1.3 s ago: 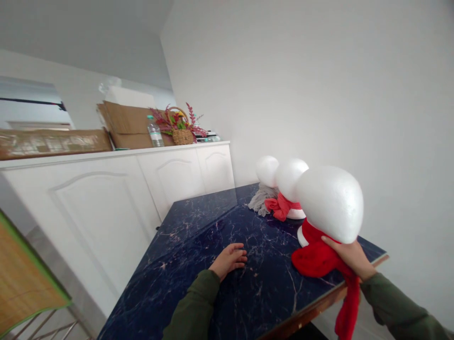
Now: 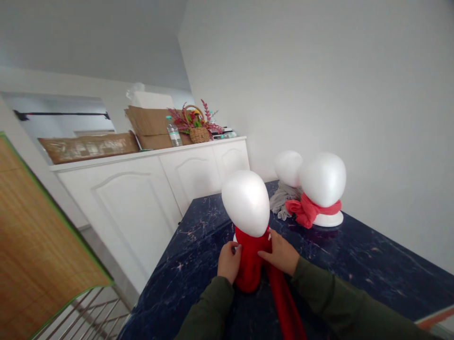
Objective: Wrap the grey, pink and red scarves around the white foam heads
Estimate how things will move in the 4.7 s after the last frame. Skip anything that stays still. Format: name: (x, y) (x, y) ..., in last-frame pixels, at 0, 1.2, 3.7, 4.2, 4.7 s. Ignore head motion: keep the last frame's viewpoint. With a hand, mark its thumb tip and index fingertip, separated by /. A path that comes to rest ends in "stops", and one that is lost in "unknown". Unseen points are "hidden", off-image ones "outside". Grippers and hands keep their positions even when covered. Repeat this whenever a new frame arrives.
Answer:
white foam head: (246, 207) (246, 207) (246, 207) (246, 207) (234, 206)
red scarf: (252, 259) (263, 256) (225, 249) (228, 263) (228, 263)
left hand: (240, 246)/(240, 248) (204, 241)/(208, 240) (201, 225)/(195, 221) (219, 222)/(218, 215) (243, 234)/(235, 223)
right hand: (261, 251)/(264, 233) (290, 221)/(287, 222) (229, 307)/(225, 291) (268, 242)/(261, 243) (258, 234)/(254, 223)

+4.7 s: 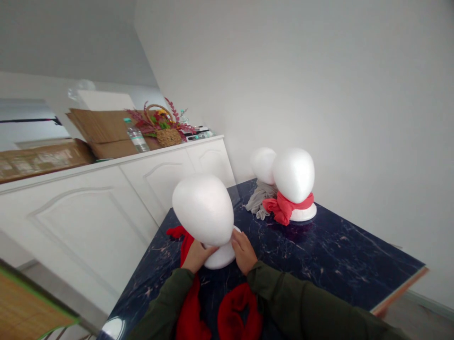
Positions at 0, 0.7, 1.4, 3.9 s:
white foam head: (206, 215) (134, 230) stops
pink scarf: (282, 208) (282, 208) (282, 208) (218, 262)
left hand: (217, 244)/(211, 232) (159, 251)/(142, 257) (153, 247)/(122, 256) (209, 269)/(214, 259)
right hand: (233, 242)/(229, 230) (221, 262)/(225, 264) (226, 250)/(227, 254) (270, 235)/(266, 236)

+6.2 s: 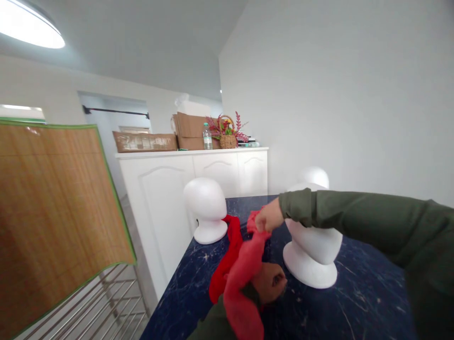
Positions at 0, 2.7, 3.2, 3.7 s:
white foam head: (313, 245) (183, 223) stops
pink scarf: (245, 266) (278, 244) stops
left hand: (285, 282)/(286, 281) (218, 244)/(191, 244) (241, 255)/(228, 242) (301, 279)/(301, 262)
right hand: (263, 223)/(261, 225) (306, 257)/(301, 240) (329, 226)/(326, 223) (324, 214)/(324, 213)

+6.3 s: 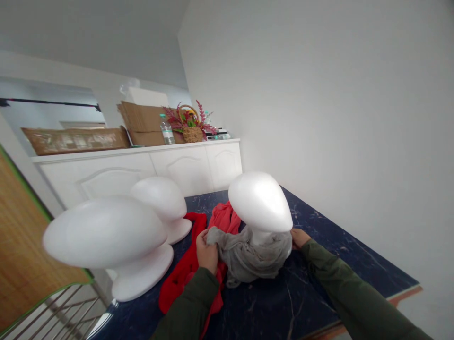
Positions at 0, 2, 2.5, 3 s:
grey scarf: (248, 257) (237, 243) (216, 215) (206, 238)
left hand: (216, 237)/(208, 230) (209, 238)/(212, 234) (200, 235)/(205, 232) (182, 241)/(181, 234)

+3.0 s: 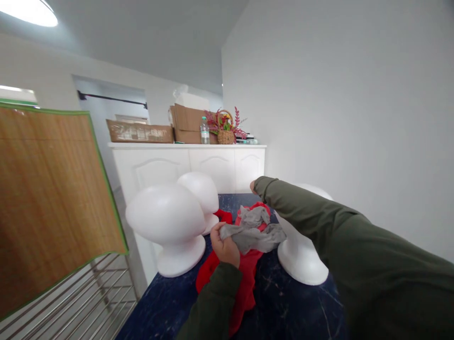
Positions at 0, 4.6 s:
grey scarf: (250, 233) (255, 244)
left hand: (227, 232)/(226, 225) (349, 321)/(345, 317)

